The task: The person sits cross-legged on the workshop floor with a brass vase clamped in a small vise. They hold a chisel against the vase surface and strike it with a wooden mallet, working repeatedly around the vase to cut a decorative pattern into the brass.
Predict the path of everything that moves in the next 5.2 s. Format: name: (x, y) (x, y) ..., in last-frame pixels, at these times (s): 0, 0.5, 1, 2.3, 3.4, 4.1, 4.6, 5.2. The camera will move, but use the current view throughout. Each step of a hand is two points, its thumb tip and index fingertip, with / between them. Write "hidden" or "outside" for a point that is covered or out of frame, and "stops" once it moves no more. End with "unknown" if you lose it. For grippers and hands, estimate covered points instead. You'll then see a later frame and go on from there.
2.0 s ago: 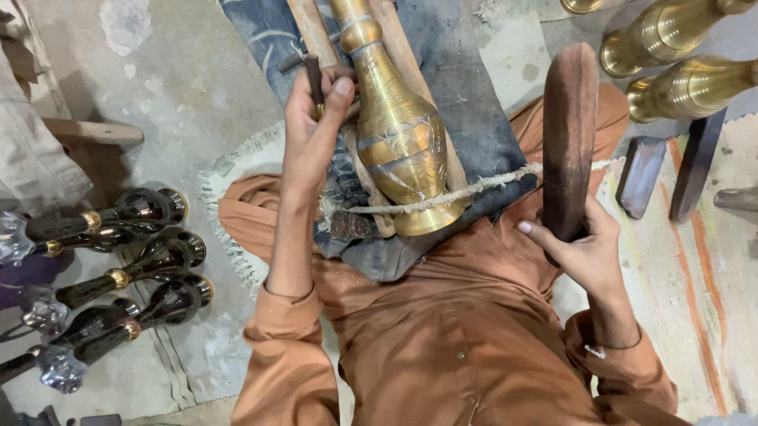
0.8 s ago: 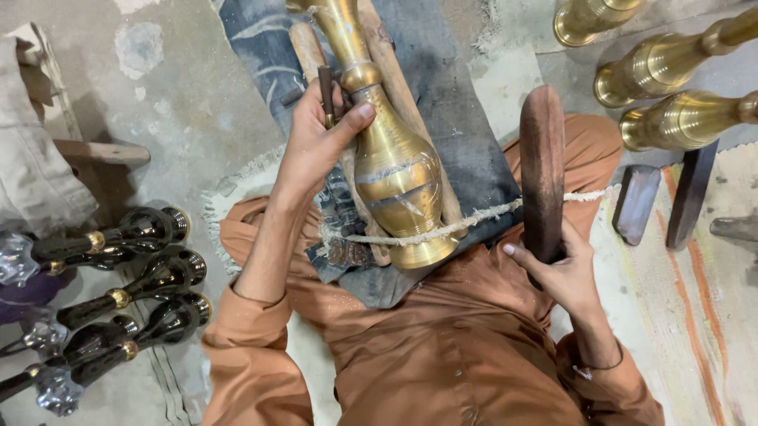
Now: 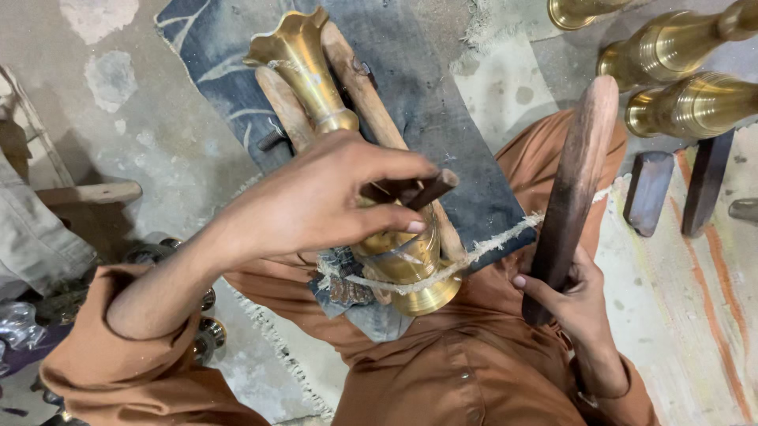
small dark metal chisel: (425, 195) (473, 223) (473, 245) (471, 251) (463, 240) (455, 232) (451, 226) (443, 227)
long wooden mallet: (573, 199) (602, 209) (580, 238) (622, 276) (539, 254) (532, 241) (540, 230) (561, 217)
left hand: (421, 228)/(442, 180) (452, 259)/(496, 224) (446, 271)/(514, 254) (429, 265)/(490, 254) (431, 258)/(486, 238) (425, 254)/(475, 232) (427, 255)/(479, 218) (423, 255)/(479, 216)
right hand: (521, 280)/(537, 244) (534, 277)/(570, 246) (535, 284)/(611, 251) (533, 279)/(600, 269) (532, 273)/(601, 248) (535, 265)/(582, 237) (547, 261)/(583, 225) (558, 240)/(635, 209)

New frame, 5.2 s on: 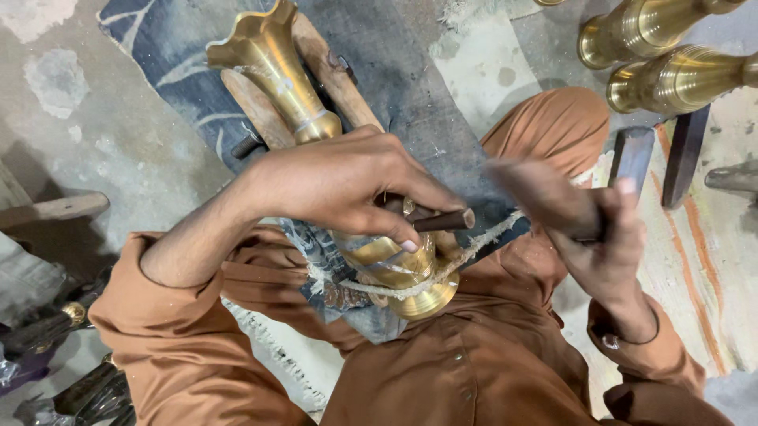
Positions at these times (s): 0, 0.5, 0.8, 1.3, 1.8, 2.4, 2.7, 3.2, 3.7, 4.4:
small dark metal chisel: (435, 222) (429, 222) (422, 219) (415, 210) (400, 187) (390, 166) (375, 176) (361, 147) (426, 147) (418, 148)
long wooden mallet: (547, 199) (560, 198) (678, 152) (669, 98) (511, 142) (500, 94) (479, 105) (527, 66) (562, 76) (567, 37)
left hand: (417, 253)/(471, 209) (410, 250)/(459, 209) (411, 246)/(454, 203) (400, 236)/(433, 190) (404, 221)/(415, 185) (401, 201)/(399, 164) (392, 204)/(387, 172) (395, 180)/(377, 139) (429, 189)/(434, 117) (425, 187)/(422, 123)
right hand: (545, 221)/(620, 188) (560, 215)/(635, 175) (575, 204)/(631, 168) (583, 189)/(642, 146) (608, 170)/(584, 100) (600, 136)/(575, 39) (596, 124)/(552, 36) (626, 119)/(635, 23) (632, 122)/(649, 43) (599, 127)/(643, 14)

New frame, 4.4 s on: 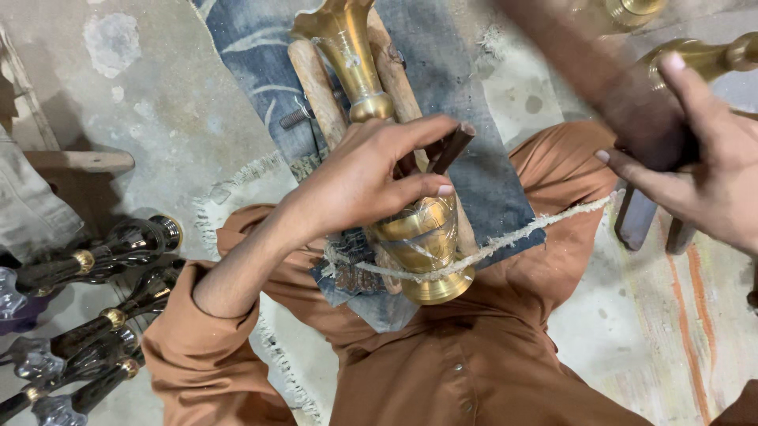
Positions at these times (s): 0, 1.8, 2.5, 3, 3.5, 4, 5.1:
small dark metal chisel: (449, 151) (372, 178) (366, 184) (373, 177) (380, 140) (341, 170) (452, 142)
long wooden mallet: (598, 73) hidden (383, 74) (450, 103) (517, 60) (597, 150) (720, 138)
left hand: (450, 189)/(456, 129) (407, 174)/(383, 180) (402, 180)/(379, 187) (407, 174)/(383, 187) (408, 156)/(385, 145) (375, 186)/(350, 151) (454, 171)/(461, 108)

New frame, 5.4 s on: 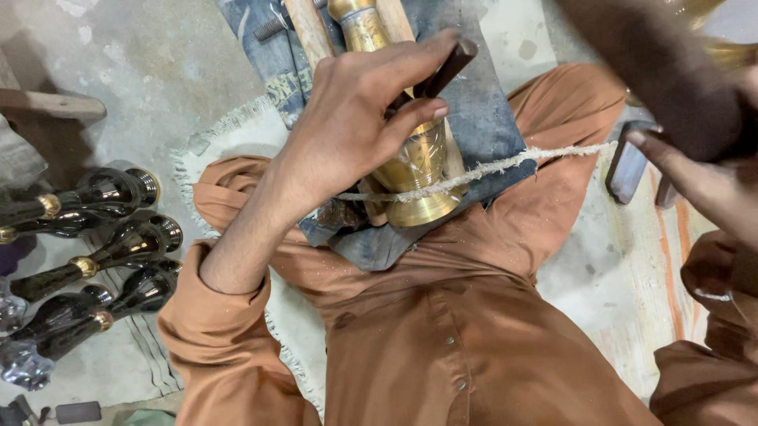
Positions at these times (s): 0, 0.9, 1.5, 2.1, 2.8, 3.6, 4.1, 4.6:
small dark metal chisel: (443, 75) (444, 90) (444, 98) (441, 107) (428, 111) (424, 134) (422, 140) (416, 149)
long wooden mallet: (651, 65) (629, 76) (705, 73) (530, 85) (746, 126) (512, 112) (511, 117) (506, 124)
left hand: (442, 106)/(447, 44) (443, 119)/(454, 59) (442, 125)/(455, 63) (430, 131)/(449, 82) (427, 139)/(438, 79) (423, 148)/(438, 100) (409, 156)/(426, 127) (398, 161)/(419, 140)
right hand: (628, 143)/(686, 83) (620, 154)/(692, 78) (625, 153)/(695, 82) (617, 153)/(697, 107) (685, 133)/(700, 134) (613, 149)/(688, 89) (614, 163)/(652, 108) (619, 140)/(615, 111)

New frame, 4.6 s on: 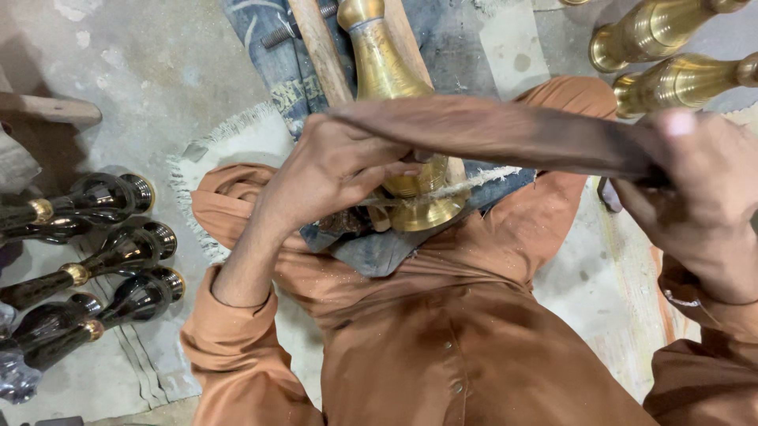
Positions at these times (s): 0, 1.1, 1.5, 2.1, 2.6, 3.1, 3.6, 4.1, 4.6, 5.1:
small dark metal chisel: (417, 156) (421, 99) (430, 109) (432, 126) (431, 129) (430, 134) (414, 150) (408, 153) (357, 120) (297, 80)
long wooden mallet: (503, 134) (550, 86) (542, 79) (502, 96) (594, 73) (640, 82) (490, 123) (554, 92) (474, 147) (573, 99)
left hand: (398, 168)/(421, 148) (436, 129)/(423, 87) (436, 133)/(438, 90) (434, 144)/(443, 95) (432, 150)/(445, 104) (422, 155)/(435, 120) (409, 164)/(423, 142) (397, 170)/(406, 153) (380, 175)/(403, 144) (331, 91)/(315, 60)
right hand: (612, 150)/(610, 121) (653, 140)/(691, 86) (637, 127)/(700, 67) (617, 141)/(683, 78) (613, 146)/(663, 81) (601, 143)/(663, 67) (614, 158)/(662, 105) (601, 148)/(644, 88) (609, 152)/(631, 97) (606, 165)/(651, 123)

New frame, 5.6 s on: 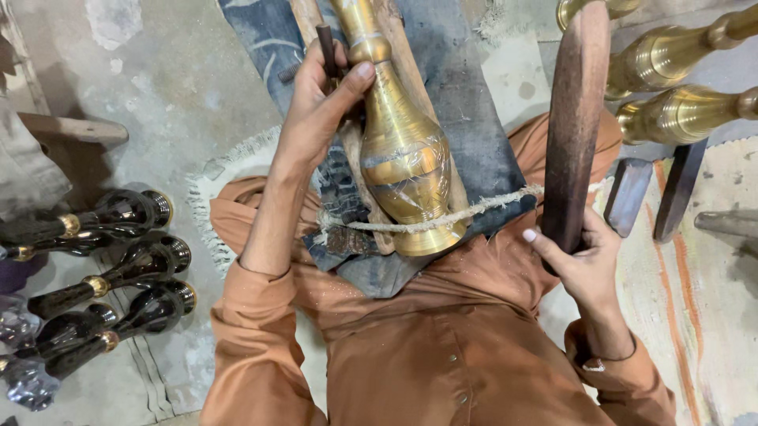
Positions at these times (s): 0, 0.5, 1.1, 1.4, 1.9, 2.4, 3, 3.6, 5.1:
small dark metal chisel: (328, 62) (327, 56) (351, 87) (432, 99) (453, 112) (452, 111) (434, 96) (420, 92) (407, 95)
long wooden mallet: (574, 133) (564, 139) (595, 103) (601, 117) (559, 120) (609, 57) (568, 39) (522, 37) (508, 30)
left hand: (365, 70)/(349, 67) (381, 72)/(341, 70) (360, 102)/(362, 70) (441, 135)/(440, 103) (448, 156)/(448, 126) (450, 149)/(447, 116) (443, 132)/(434, 102) (434, 123)/(419, 95) (426, 128)/(415, 96)
right hand: (533, 233)/(548, 220) (529, 233)/(543, 216) (554, 210)/(569, 195) (540, 220)/(556, 196) (554, 200)/(579, 160) (582, 146)/(625, 71) (595, 125)/(614, 33) (604, 89)/outside (605, 73)/outside

